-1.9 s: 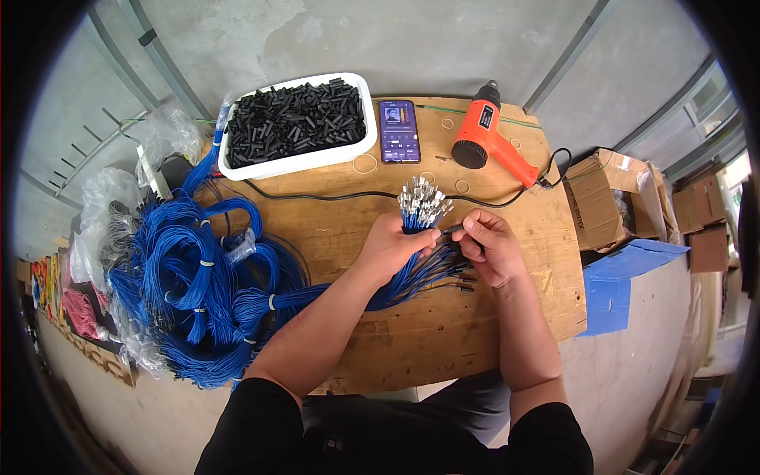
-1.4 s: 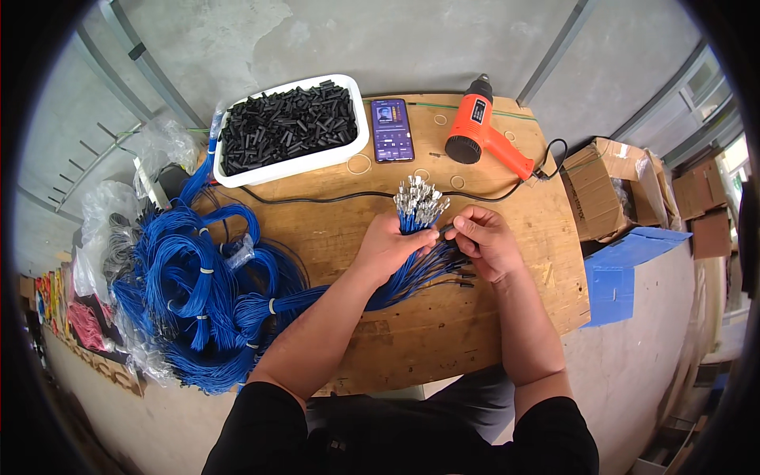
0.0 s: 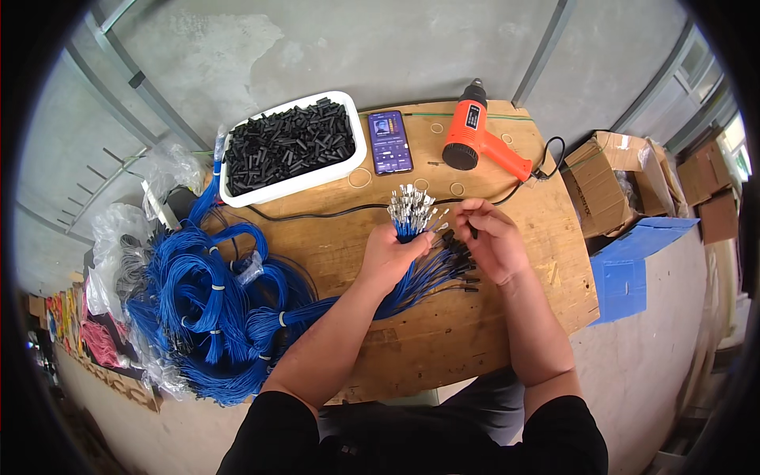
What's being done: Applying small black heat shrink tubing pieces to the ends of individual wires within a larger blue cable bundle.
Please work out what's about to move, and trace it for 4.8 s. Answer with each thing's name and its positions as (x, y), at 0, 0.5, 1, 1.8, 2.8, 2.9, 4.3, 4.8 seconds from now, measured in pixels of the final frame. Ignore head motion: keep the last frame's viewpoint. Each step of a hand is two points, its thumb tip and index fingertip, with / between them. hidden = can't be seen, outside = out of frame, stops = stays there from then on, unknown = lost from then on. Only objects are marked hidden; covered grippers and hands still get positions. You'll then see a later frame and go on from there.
right hand: (472, 213)/(467, 208) (479, 210)/(472, 201) (454, 226)/(448, 220) (463, 217)/(453, 209) (456, 220)/(456, 216) (455, 221)/(456, 217) (466, 216)/(464, 217) (462, 219)/(456, 224)

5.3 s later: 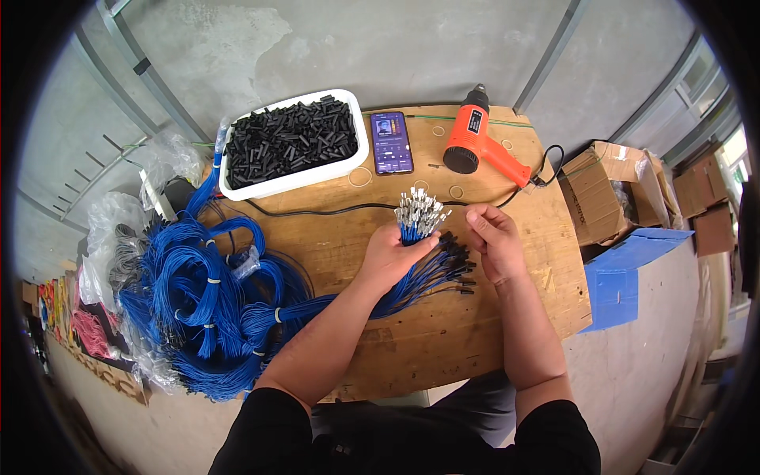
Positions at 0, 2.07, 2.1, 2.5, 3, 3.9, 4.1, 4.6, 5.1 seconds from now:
black heat shrink tubing piece: hidden (461, 214) (461, 215) (452, 223) (449, 228) (448, 231) (450, 228) (449, 232) hidden
right hand: (469, 214)/(464, 215) (472, 216)/(465, 210) (471, 216)/(465, 210) (460, 225)/(459, 219) (458, 227)/(456, 221) (459, 228)/(455, 223) (464, 222)/(460, 215) (464, 221)/(457, 225) (468, 216)/(461, 222)

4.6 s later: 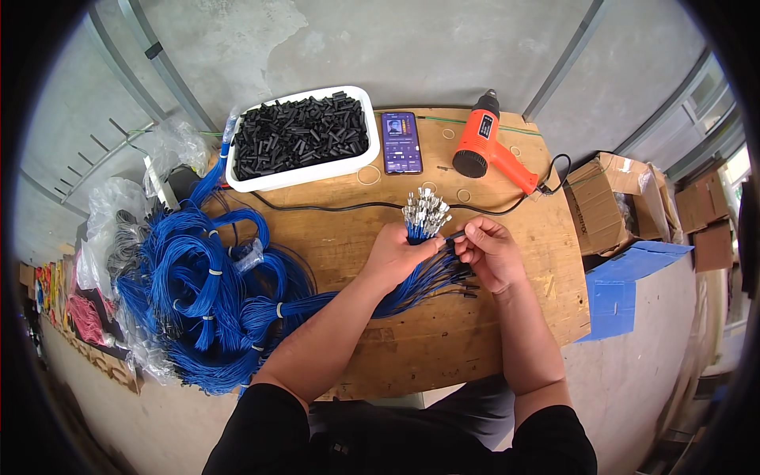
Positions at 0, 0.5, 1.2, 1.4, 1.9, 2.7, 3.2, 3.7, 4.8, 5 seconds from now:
blue wire bundle with silver terminals: (418, 236) (418, 236) (417, 235) (419, 237) (418, 236) (410, 288) (409, 288) (408, 285) stops
left hand: (440, 242)/(438, 245) (440, 240)/(439, 240) (437, 237)/(438, 234) (437, 235)/(440, 233) (434, 233)/(442, 228) (446, 232)/(448, 242) (442, 230)/(450, 220) (439, 224)/(452, 226) stops
right hand: (471, 224)/(465, 229) (476, 220)/(469, 225) (458, 257)/(442, 247) (459, 273)/(442, 256) (463, 313)/(458, 292) (309, 141)/(330, 111) (300, 131)/(312, 120) (300, 101)/(322, 105) (316, 106)/(321, 103) (308, 117)/(320, 109)

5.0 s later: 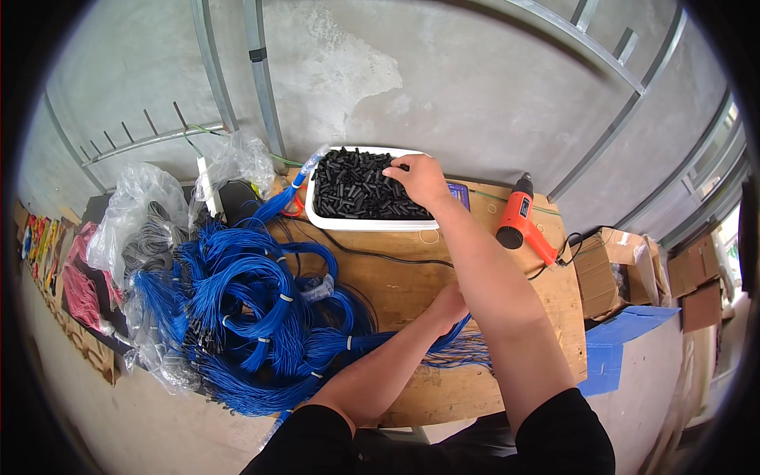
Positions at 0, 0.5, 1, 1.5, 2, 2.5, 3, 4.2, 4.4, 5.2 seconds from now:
blue wire bundle with silver terminals: (454, 331) (456, 330) (468, 291) stops
handful of black heat shrink tubing pieces: (404, 167) (428, 167) (527, 254) (509, 294) (507, 300) (503, 301) (505, 295) (506, 303) (507, 303) (511, 297)
left hand: (483, 286)/(490, 288) (486, 289)/(489, 294) (484, 296)/(483, 296) (482, 298)/(480, 296) (484, 303)/(479, 299) (485, 300)/(481, 300) (481, 296)/(478, 298) stops
right hand: (387, 173)/(395, 167) (425, 141)/(415, 153) (524, 234)/(516, 237) (495, 291)/(493, 288) (496, 290)/(496, 294) (492, 292)/(492, 294) (507, 281)/(497, 279) (501, 288)/(496, 283) stops

